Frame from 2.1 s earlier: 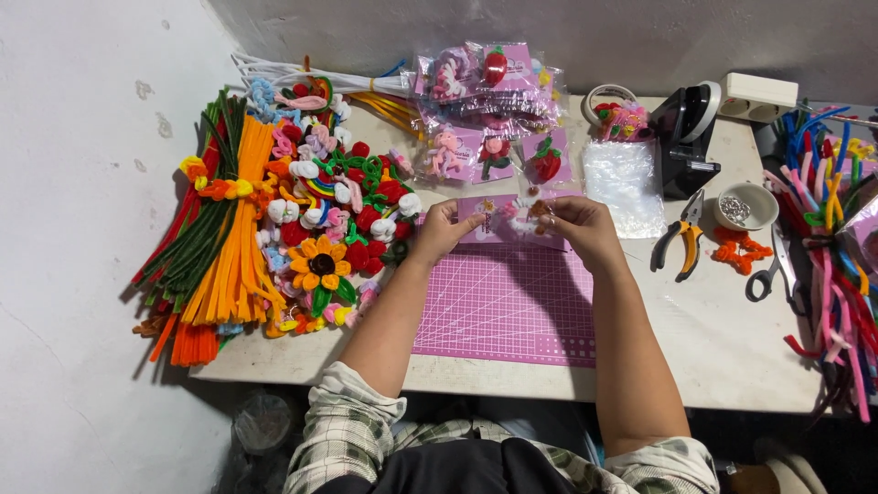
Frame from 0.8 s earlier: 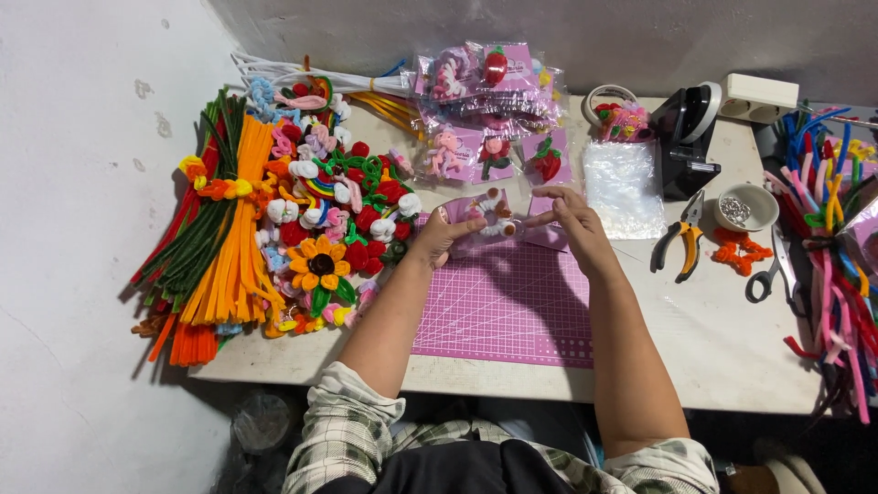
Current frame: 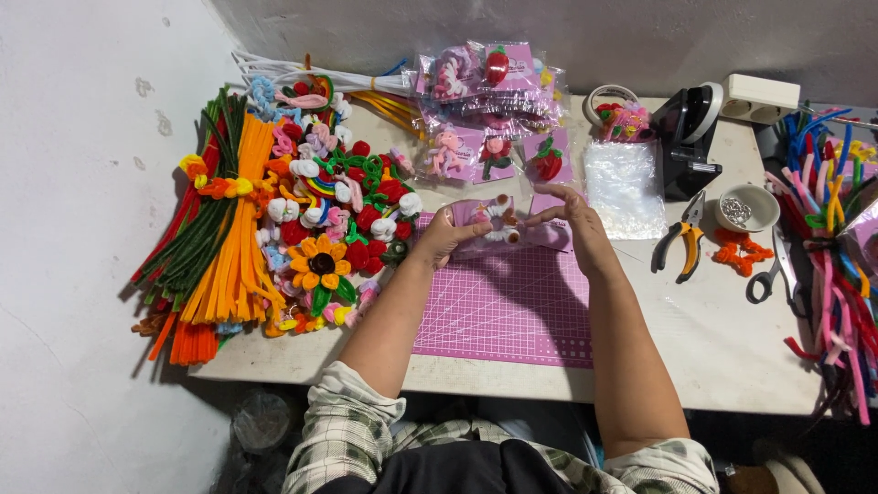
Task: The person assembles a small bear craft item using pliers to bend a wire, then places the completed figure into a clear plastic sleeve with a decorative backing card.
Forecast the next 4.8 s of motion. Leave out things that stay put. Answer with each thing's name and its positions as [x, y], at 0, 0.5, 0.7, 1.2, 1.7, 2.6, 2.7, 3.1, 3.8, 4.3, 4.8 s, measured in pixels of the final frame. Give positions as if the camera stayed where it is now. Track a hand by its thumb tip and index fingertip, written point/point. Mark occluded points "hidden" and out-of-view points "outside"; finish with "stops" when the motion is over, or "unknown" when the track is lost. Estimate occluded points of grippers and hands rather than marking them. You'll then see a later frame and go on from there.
pipe-cleaner bear on pink backing card: [486, 224] [481, 223] [479, 222] [474, 212] [499, 240] [495, 238] [495, 239] [493, 236] [493, 240] [499, 193] [503, 195]
clear plastic sleeve: [486, 225] [482, 224] [483, 223] [479, 212] [499, 237] [495, 234] [495, 233] [493, 233] [493, 239] [498, 196] [503, 199]
left hand: [490, 227]/[485, 209] [491, 230]/[486, 210] [488, 226]/[481, 208] [483, 213]/[477, 193] [488, 225]/[499, 204] [482, 203]/[487, 203] [482, 201]/[488, 203] [483, 204]/[491, 203] [483, 204]/[488, 205] [479, 209]/[464, 170] [490, 226]/[466, 178]
right hand: [571, 193]/[527, 218] [554, 203]/[506, 231] [573, 193]/[526, 217] [531, 219]/[539, 184] [517, 236]/[520, 232] [532, 205]/[543, 192] [537, 202]/[553, 194] [522, 214]/[529, 193] [527, 218]/[527, 209] [514, 222]/[514, 216] [519, 215]/[536, 193]

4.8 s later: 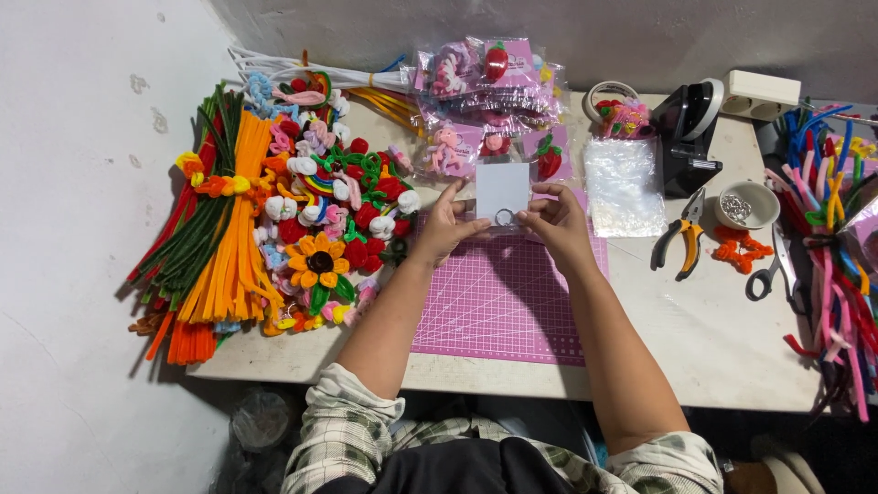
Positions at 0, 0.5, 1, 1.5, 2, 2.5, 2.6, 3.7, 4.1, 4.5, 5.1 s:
pipe-cleaner bear on pink backing card: [502, 192] [499, 192] [493, 188] [489, 187] [486, 188] [486, 187] [486, 187] [484, 184] [494, 184] [497, 184] [506, 195]
clear plastic sleeve: [502, 196] [499, 196] [493, 191] [489, 190] [487, 191] [487, 190] [487, 190] [486, 187] [494, 187] [497, 186] [506, 195]
left hand: [489, 224]/[465, 175] [487, 220]/[478, 189] [478, 214]/[458, 179] [474, 215]/[453, 178] [471, 215]/[451, 178] [471, 215]/[451, 178] [472, 214]/[452, 178] [471, 211]/[449, 175] [485, 216]/[464, 174] [481, 216]/[457, 166] [448, 187]/[468, 180]
right hand: [518, 213]/[535, 191] [525, 213]/[533, 192] [728, 186]/[762, 173] [712, 143]/[706, 161] [709, 146]/[720, 152] [692, 171]/[703, 185] [692, 169]/[698, 182] [539, 197]/[566, 152] [493, 212]/[514, 184] [494, 212]/[526, 186] [519, 205]/[521, 198]

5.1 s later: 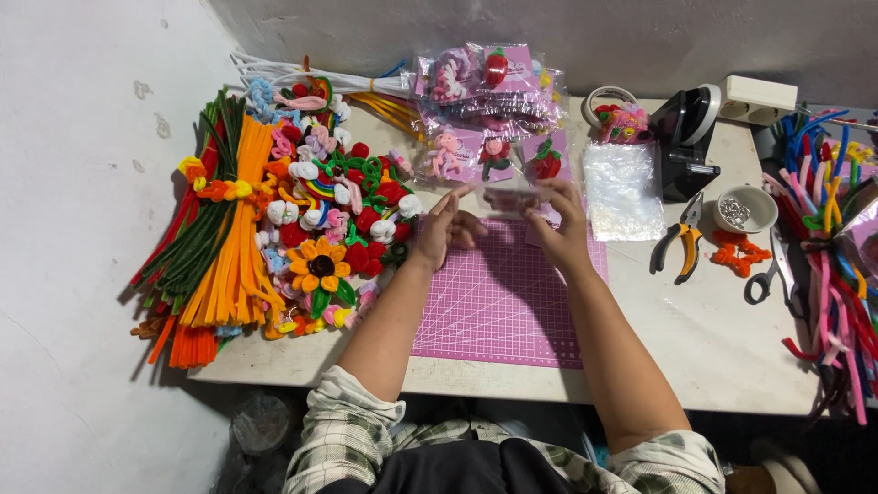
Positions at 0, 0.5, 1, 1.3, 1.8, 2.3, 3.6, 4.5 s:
pipe-cleaner bear on pink backing card: [512, 200] [485, 220] [479, 214] [476, 218] [476, 221] [490, 235] [490, 203] [388, 107]
clear plastic sleeve: [512, 200] [485, 220] [479, 214] [476, 218] [476, 221] [490, 235] [490, 203] [388, 106]
left hand: [454, 192]/[473, 185] [463, 198]/[464, 195] [448, 191]/[452, 194] [446, 191]/[450, 193] [451, 192]/[453, 195] [464, 202]/[471, 211] [481, 221]/[472, 190] [378, 114]/[360, 108]
right hand: [524, 211]/[526, 203] [496, 223]/[501, 223] [508, 236]/[511, 224] [505, 241]/[508, 232] [500, 255]/[502, 241] [514, 215]/[519, 204] [513, 228]/[513, 220] [557, 194]/[551, 196]

